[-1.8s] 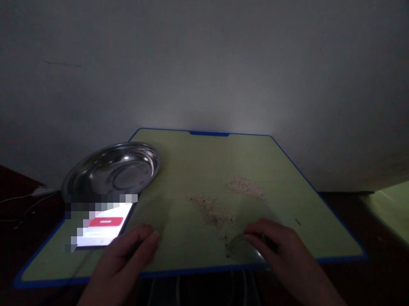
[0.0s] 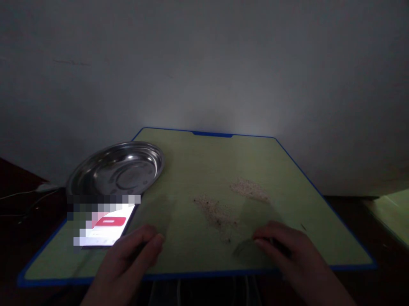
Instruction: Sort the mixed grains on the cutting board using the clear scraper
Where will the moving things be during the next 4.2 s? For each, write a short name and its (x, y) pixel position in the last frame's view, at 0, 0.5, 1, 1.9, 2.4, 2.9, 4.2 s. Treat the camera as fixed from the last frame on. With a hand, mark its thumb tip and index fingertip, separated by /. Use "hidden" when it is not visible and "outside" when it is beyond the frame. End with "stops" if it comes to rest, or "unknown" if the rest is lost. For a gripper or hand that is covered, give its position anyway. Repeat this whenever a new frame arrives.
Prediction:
metal fork: (251, 241) (246, 230) (250, 238) (249, 244) (242, 245) (220, 242) (240, 195)
right hand: (259, 237)/(253, 244) (250, 227)/(245, 233) (254, 236)/(249, 242) (256, 243)/(249, 250) (248, 242)/(242, 251) (230, 238)/(228, 243) (246, 198)/(239, 197)

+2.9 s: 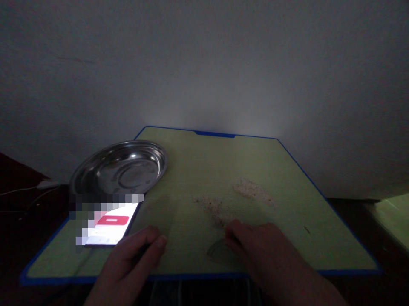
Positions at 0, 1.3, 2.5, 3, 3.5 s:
metal fork: (222, 243) (242, 196) (245, 203) (243, 214) (233, 233)
right hand: (233, 238)/(231, 244) (249, 199)/(242, 197) (249, 205)/(243, 210) (246, 216)/(241, 222) (240, 237)/(231, 241)

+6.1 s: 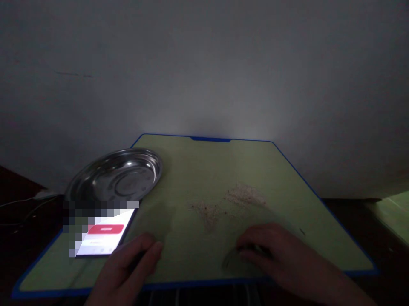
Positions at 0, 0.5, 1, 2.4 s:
metal fork: (238, 249) (235, 207) (239, 217) (222, 242)
right hand: (243, 247)/(237, 254) (239, 206)/(235, 212) (239, 217)/(235, 222) (226, 242)/(221, 249)

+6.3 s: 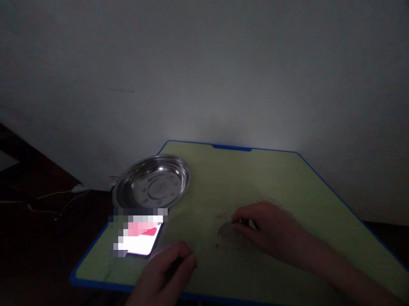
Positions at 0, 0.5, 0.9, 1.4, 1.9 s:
metal fork: (232, 224) (235, 234) (235, 238) (221, 250) (224, 266)
left hand: (194, 254)/(189, 272) (196, 255)/(192, 275) (195, 255)/(190, 275) (194, 257)/(190, 277) (195, 258)/(188, 281)
right hand: (238, 227)/(235, 233) (239, 239)/(237, 246) (239, 243)/(234, 247) (227, 251)/(223, 259) (228, 267)/(228, 280)

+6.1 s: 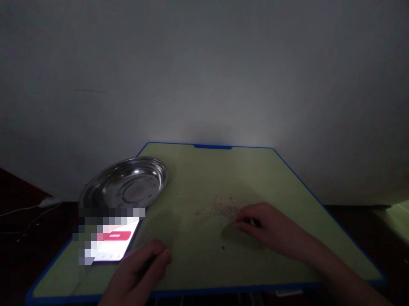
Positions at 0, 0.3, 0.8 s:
metal fork: (236, 223) (234, 227) (229, 252)
right hand: (238, 224)/(239, 234) (234, 230)/(236, 238) (232, 255)/(234, 262)

